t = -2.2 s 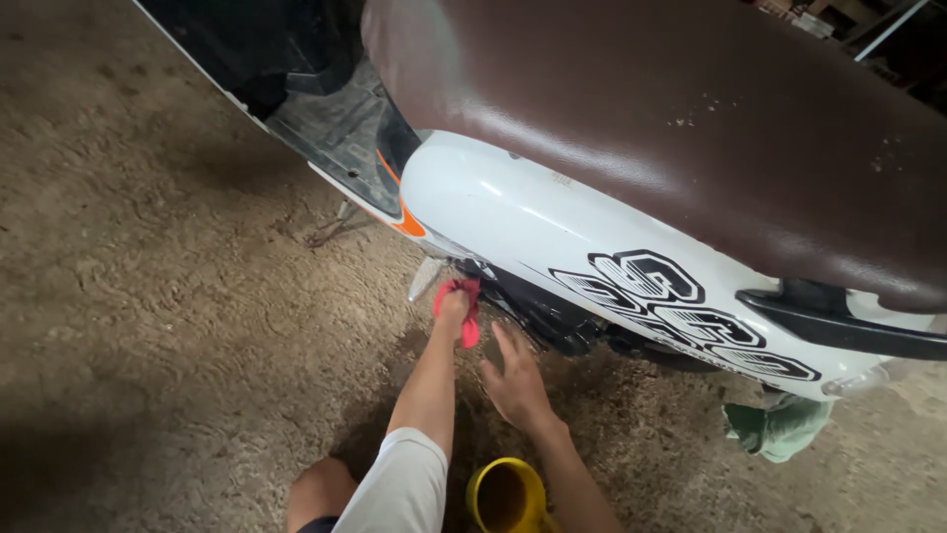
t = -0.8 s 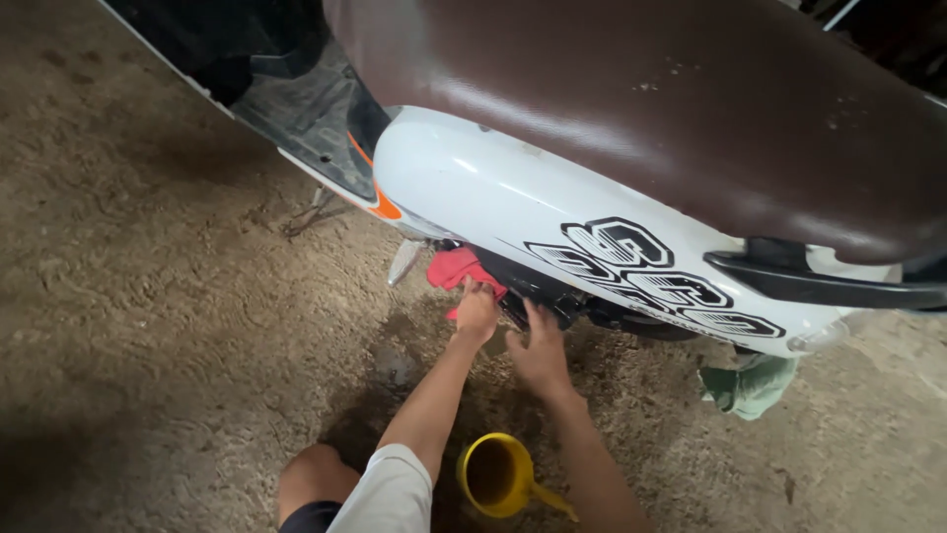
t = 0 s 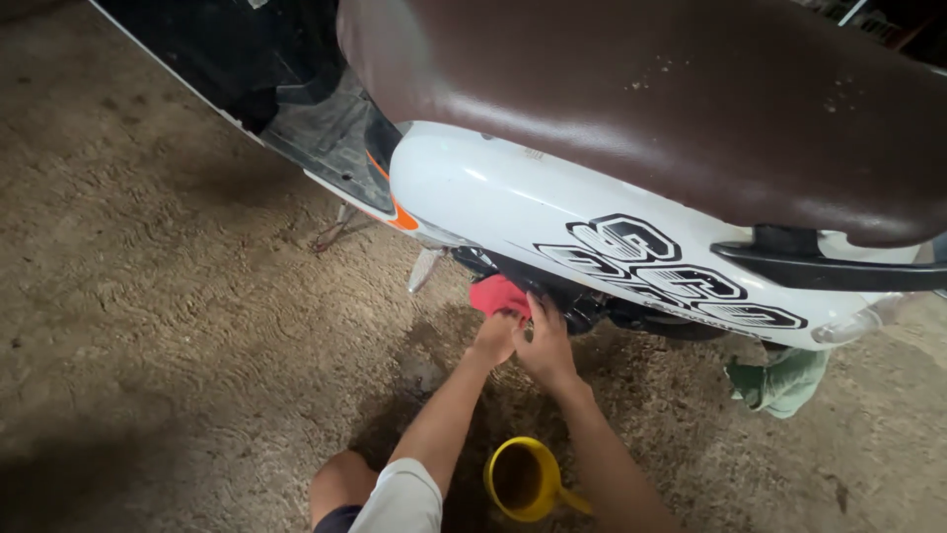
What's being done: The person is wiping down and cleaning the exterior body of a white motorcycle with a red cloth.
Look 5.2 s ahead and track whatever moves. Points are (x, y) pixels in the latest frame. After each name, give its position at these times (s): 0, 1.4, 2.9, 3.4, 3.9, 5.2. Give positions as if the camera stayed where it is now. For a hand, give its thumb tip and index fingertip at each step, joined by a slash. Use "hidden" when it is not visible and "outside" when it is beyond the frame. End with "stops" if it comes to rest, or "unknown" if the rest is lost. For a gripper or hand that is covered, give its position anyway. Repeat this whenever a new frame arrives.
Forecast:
red cloth: (499, 296) (447, 267) (409, 270) (399, 260) (402, 263) (408, 264)
left hand: (519, 323)/(515, 314) (471, 288)/(464, 271) (437, 276)/(434, 256) (428, 272)/(419, 252) (428, 274)/(414, 266) (415, 278)/(418, 271)
right hand: (515, 327)/(532, 290) (500, 340)/(508, 295) (499, 340)/(514, 310) (460, 335)/(472, 295) (454, 320)/(465, 284) (470, 334)/(478, 301)

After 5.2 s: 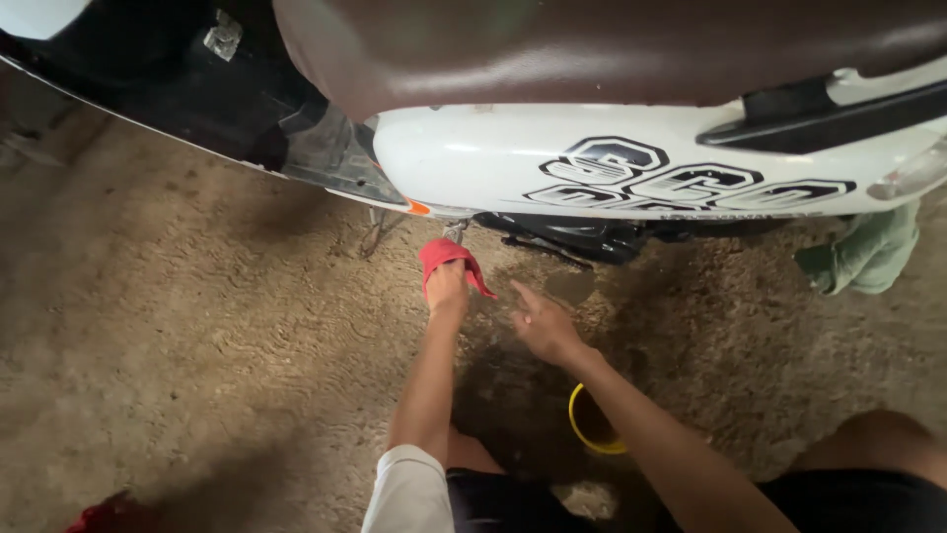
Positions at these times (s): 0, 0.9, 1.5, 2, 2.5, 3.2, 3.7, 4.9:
red cloth: (448, 259) (462, 252) (461, 244) (455, 268) (460, 252) (462, 253) (473, 278) (458, 236)
left hand: (459, 271)/(460, 263) (468, 261)/(472, 252) (475, 256)/(473, 252) (461, 283)/(459, 269) (464, 265)/(465, 257) (465, 266)/(466, 257) (474, 279)/(467, 267) (444, 241)/(440, 228)
right hand: (512, 315)/(514, 280) (517, 327)/(517, 291) (516, 332)/(515, 296) (513, 337)/(513, 301) (517, 321)/(517, 286) (524, 325)/(521, 292) (491, 292)/(492, 266) (500, 268)/(507, 245)

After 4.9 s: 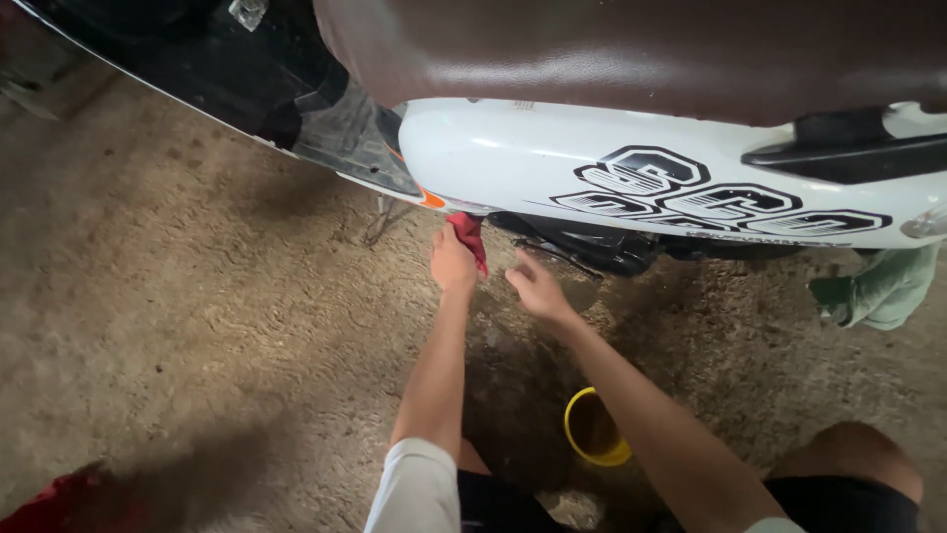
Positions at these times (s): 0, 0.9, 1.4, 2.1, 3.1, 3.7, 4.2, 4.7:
red cloth: (469, 237) (460, 247) (477, 280) (495, 291) (531, 265) (599, 307) (607, 283) (602, 295)
left hand: (455, 241)/(452, 227) (471, 256)/(435, 238) (461, 258)/(462, 259) (478, 273)/(484, 272) (515, 245)/(511, 236) (579, 289)/(573, 291) (594, 275)/(587, 269) (599, 274)/(598, 275)
right hand: (511, 272)/(519, 250) (529, 333)/(534, 314) (539, 326)/(533, 315) (549, 325)/(545, 313) (575, 327)/(571, 313) (582, 325)/(575, 325) (603, 303)/(604, 307) (630, 291)/(623, 284)

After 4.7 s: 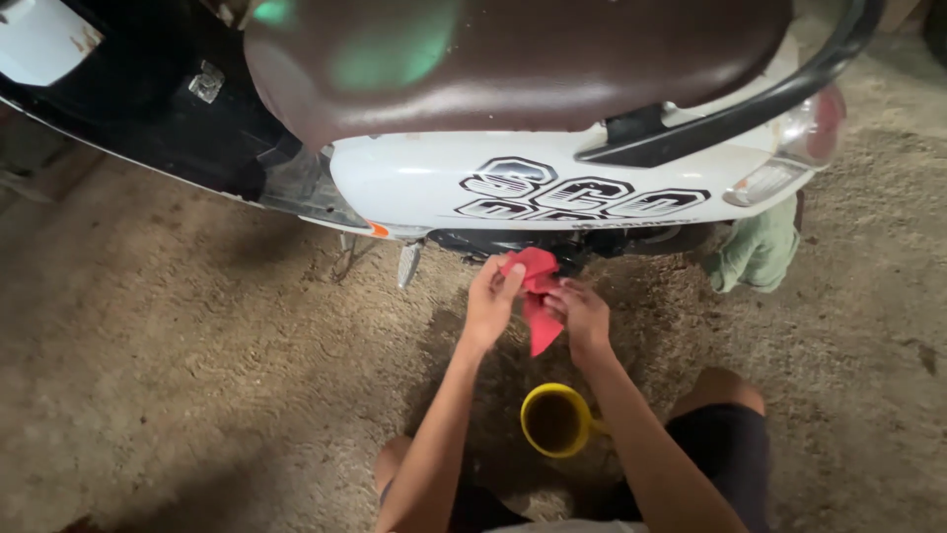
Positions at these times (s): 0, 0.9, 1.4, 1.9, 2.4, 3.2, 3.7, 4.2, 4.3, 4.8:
red cloth: (536, 290) (537, 315) (536, 257) (526, 253) (585, 241) (670, 232) (690, 228) (667, 198) (688, 192) (684, 195)
left hand: (519, 269)/(521, 270) (499, 328)/(487, 320) (501, 231)/(488, 195) (495, 255)/(470, 214) (492, 338)/(471, 310) (509, 380)/(495, 357) (514, 390)/(502, 372) (530, 379)/(520, 359) (538, 369)/(529, 348) (576, 352)/(569, 330)
right hand: (567, 287)/(563, 282) (571, 308)/(538, 303) (548, 257)/(527, 250) (548, 244)/(531, 239) (630, 229)/(605, 222) (675, 227)/(661, 229) (680, 233)/(681, 205) (657, 224)/(684, 166) (684, 217)/(723, 157) (677, 228)/(701, 173)

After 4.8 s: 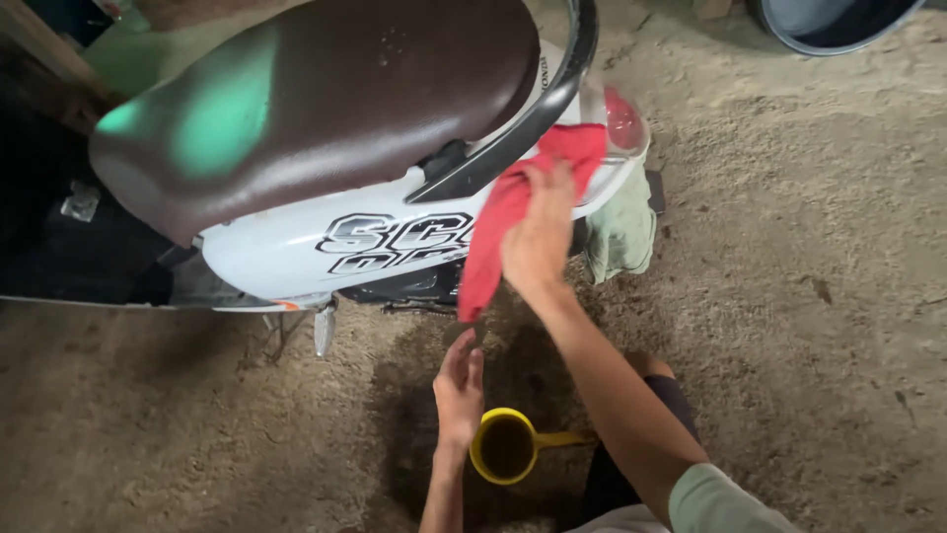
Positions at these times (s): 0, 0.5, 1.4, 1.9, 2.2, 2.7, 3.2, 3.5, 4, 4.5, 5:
red cloth: (521, 192) (583, 198) (555, 222) (512, 218) (586, 197) (511, 223) (595, 207) (568, 238) (615, 212) (485, 248) (498, 214)
left hand: (477, 353)/(471, 335) (490, 355)/(483, 337) (466, 382)/(456, 360) (459, 385)/(448, 362) (459, 386)/(448, 363) (457, 388)/(446, 365) (456, 398)/(444, 377) (455, 400)/(444, 378) (450, 406)/(439, 387) (447, 411)/(436, 391) (474, 366)/(463, 341)
right hand: (526, 222)/(526, 172) (570, 212)/(588, 167) (559, 228)/(578, 183) (530, 229)/(528, 188) (582, 213)/(583, 177) (533, 229)/(535, 186) (583, 232)/(589, 194) (577, 247)/(589, 203) (621, 191)/(644, 159) (490, 271)/(472, 221) (473, 240)/(485, 205)

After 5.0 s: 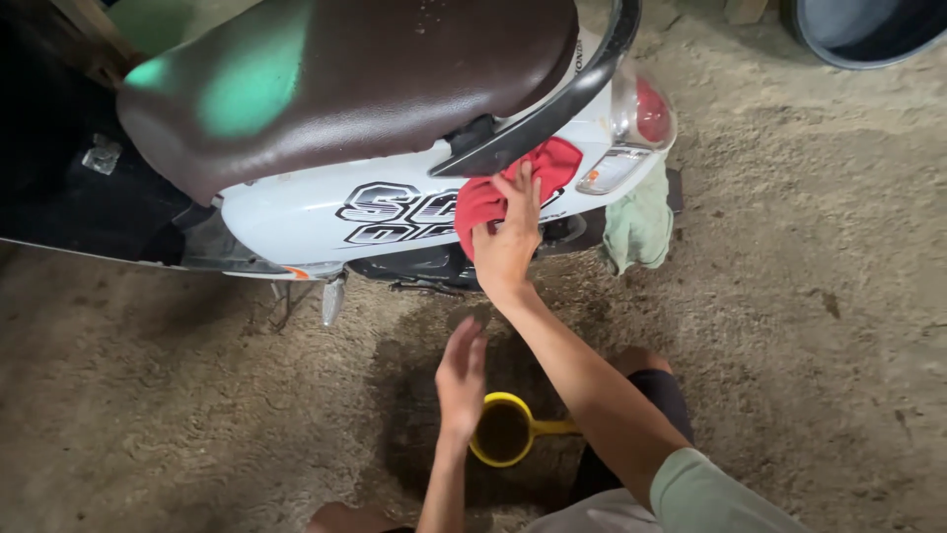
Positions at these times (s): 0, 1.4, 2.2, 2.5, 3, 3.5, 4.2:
red cloth: (511, 192) (426, 201) (426, 181) (404, 183) (406, 183) (395, 185) (372, 181)
left hand: (477, 343)/(467, 319) (466, 197)/(439, 193) (442, 193)/(414, 156) (406, 173)/(383, 168) (430, 171)/(388, 163) (427, 181)/(377, 166) (397, 155)/(375, 164)
right hand: (485, 217)/(499, 183) (481, 227)/(471, 193) (483, 235)/(480, 192) (500, 219)/(492, 183) (530, 190)/(523, 150) (526, 189)/(510, 151) (547, 192)/(522, 154)

